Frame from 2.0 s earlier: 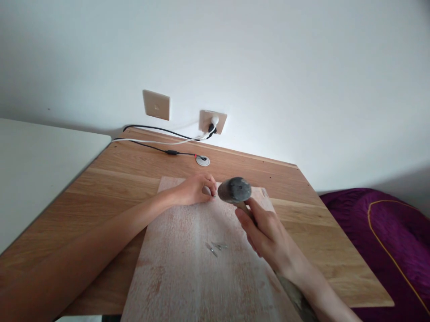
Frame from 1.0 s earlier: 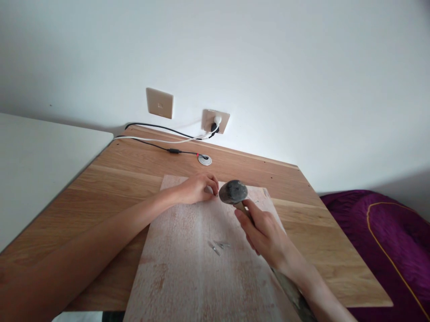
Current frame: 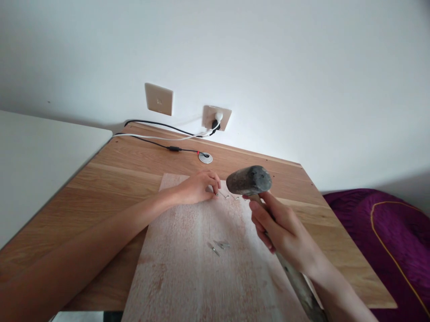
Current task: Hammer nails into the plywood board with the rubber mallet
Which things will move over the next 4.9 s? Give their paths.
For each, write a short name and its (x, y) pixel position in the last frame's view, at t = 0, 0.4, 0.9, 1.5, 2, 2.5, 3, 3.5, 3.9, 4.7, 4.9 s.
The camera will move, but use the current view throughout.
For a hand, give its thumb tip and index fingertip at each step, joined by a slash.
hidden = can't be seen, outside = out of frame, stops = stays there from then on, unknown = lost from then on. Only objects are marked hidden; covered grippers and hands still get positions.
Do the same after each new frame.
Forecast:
rubber mallet: (271, 226) (266, 229) (269, 232) (275, 251) (275, 252) (275, 254) (273, 253) (273, 252) (273, 252) (274, 255) (275, 255)
small steel nail: (219, 244) (219, 244) (219, 244) (219, 244) (231, 244) (210, 188) (208, 190) (209, 193) stops
left hand: (216, 197)/(215, 198) (217, 197)/(217, 198) (216, 197)/(217, 198) (220, 226)/(222, 226) (226, 248)/(231, 253) (205, 193)/(212, 196) (205, 191)/(209, 194) (205, 195)/(207, 197) stops
right hand: (248, 202)/(243, 207) (242, 206)/(241, 212) (243, 208)/(240, 213) (256, 229)/(252, 233) (256, 233)/(253, 241) (257, 235)/(251, 239) (256, 237)/(249, 232) (256, 236)/(250, 232) (256, 233)/(248, 233) (256, 233)/(251, 241) (256, 235)/(252, 244)

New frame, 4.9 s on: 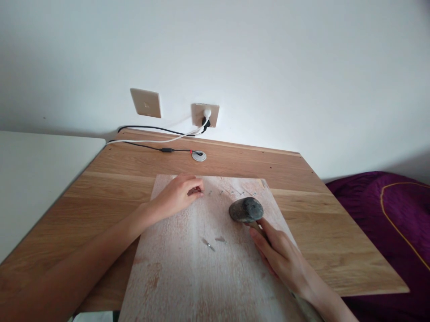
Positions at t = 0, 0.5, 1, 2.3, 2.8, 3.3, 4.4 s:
rubber mallet: (269, 247) (261, 237) (252, 216) (243, 223) (253, 226) (266, 244) (269, 247)
small steel nail: (220, 239) (220, 239) (220, 239) (220, 239) (220, 239) (225, 245) (191, 189)
left hand: (200, 193)/(199, 196) (199, 192)/(205, 182) (199, 194)/(207, 179) (198, 192)/(207, 177) (197, 192)/(207, 178) (225, 254)/(230, 252) (191, 192)/(192, 195)
right hand: (249, 228)/(247, 237) (236, 215)/(238, 224) (227, 193)/(226, 199) (221, 197)/(222, 204) (229, 204)/(230, 211) (248, 226)/(245, 228) (248, 225)/(246, 232)

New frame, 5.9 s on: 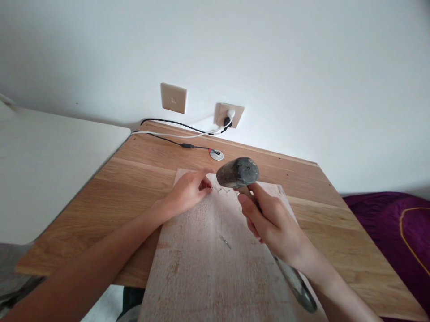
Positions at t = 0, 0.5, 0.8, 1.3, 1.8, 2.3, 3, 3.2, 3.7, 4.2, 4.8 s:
rubber mallet: (263, 222) (256, 220) (264, 215) (260, 218) (276, 241) (277, 247) (277, 247) (277, 247) (277, 247) (254, 233) (239, 224)
small steel nail: (226, 242) (226, 242) (226, 242) (226, 242) (226, 242) (231, 245) (200, 183) (200, 182) (200, 187) stops
left hand: (207, 189)/(216, 176) (207, 189)/(216, 177) (207, 188)/(214, 183) (207, 188)/(216, 179) (214, 199)/(222, 189) (229, 249)/(229, 251) (201, 185)/(206, 187) (201, 185)/(206, 185) (202, 186)/(206, 190) (200, 186)/(206, 179) (199, 188)/(206, 174)
right hand: (237, 196)/(239, 205) (234, 197)/(234, 203) (239, 191)/(240, 201) (235, 194)/(237, 203) (255, 217)/(256, 228) (257, 227)/(258, 237) (258, 227)/(258, 237) (258, 226)/(259, 238) (258, 226)/(257, 237) (230, 206)/(229, 214) (218, 198)/(221, 205)

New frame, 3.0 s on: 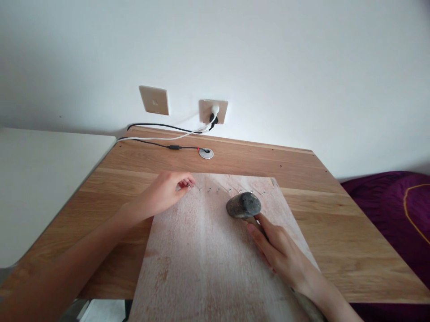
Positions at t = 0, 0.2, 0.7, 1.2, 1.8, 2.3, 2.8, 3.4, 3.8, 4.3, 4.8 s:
rubber mallet: (270, 243) (270, 243) (270, 243) (244, 232) (231, 223) (238, 214) (245, 206) (236, 221) (293, 247) (253, 251) (364, 248)
plywood board: (220, 242) (220, 242) (220, 242) (220, 242) (220, 242) (220, 242) (220, 242) (220, 242) (220, 242) (220, 242) (235, 242)
small steel nail: (190, 184) (191, 184) (192, 188) (191, 189) (188, 187) (192, 188) (191, 189) (193, 190) (191, 189) (273, 186) (273, 186)
left hand: (188, 187)/(194, 188) (188, 187)/(194, 187) (190, 188)/(194, 192) (188, 188)/(194, 180) (187, 190)/(193, 176) (188, 190)/(193, 175) (188, 190)/(193, 173) (188, 189)/(192, 172) (188, 190)/(193, 174) (175, 199)/(178, 184) (147, 285)/(167, 222)
right hand: (247, 225)/(249, 235) (248, 224)/(251, 236) (248, 224)/(249, 235) (215, 207)/(216, 215) (203, 199)/(206, 206) (206, 193)/(208, 200) (210, 188)/(212, 195) (207, 199)/(212, 203) (281, 224)/(277, 220) (263, 255)/(256, 242) (280, 301)/(275, 266)

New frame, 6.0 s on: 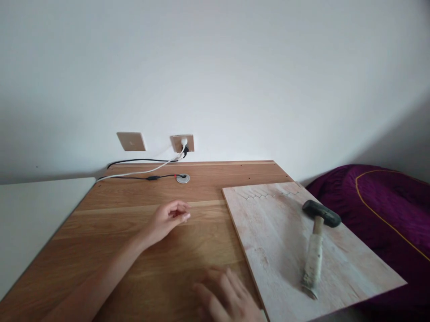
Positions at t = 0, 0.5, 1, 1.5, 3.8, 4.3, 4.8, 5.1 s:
plywood board: (290, 238) (290, 238) (290, 238) (290, 238) (288, 236) (287, 236) (282, 237) (266, 243)
left hand: (192, 214)/(191, 210) (168, 198)/(180, 202) (174, 204)/(179, 203) (174, 205)/(179, 203) (235, 201)/(229, 189) (234, 202)/(230, 190) (228, 198)/(224, 187) (211, 196)/(210, 188)

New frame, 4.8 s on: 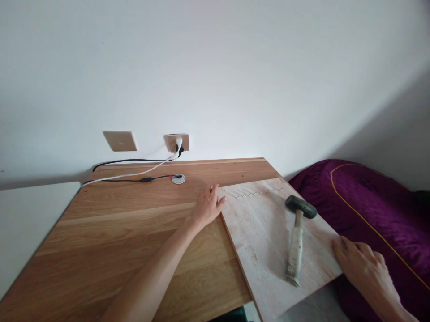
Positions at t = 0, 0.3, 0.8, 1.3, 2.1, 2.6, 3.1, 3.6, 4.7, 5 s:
plywood board: (274, 232) (260, 239) (230, 248) (204, 256) (201, 259) stops
left hand: (224, 198)/(220, 188) (208, 197)/(206, 189) (176, 203)/(176, 197) (152, 204)/(149, 203) (170, 221)/(175, 208) (164, 217)/(170, 214) (168, 215)/(169, 218) (182, 222)/(173, 226) (181, 212)/(175, 217) (190, 228)/(183, 231)
right hand: (345, 253)/(331, 246) (340, 261)/(321, 247) (321, 268)/(297, 255) (286, 255)/(287, 264) (227, 199)/(231, 204) (230, 200)/(232, 207) (221, 208)/(222, 214) (212, 209)/(213, 211) (223, 204)/(222, 210) (225, 205)/(221, 207)

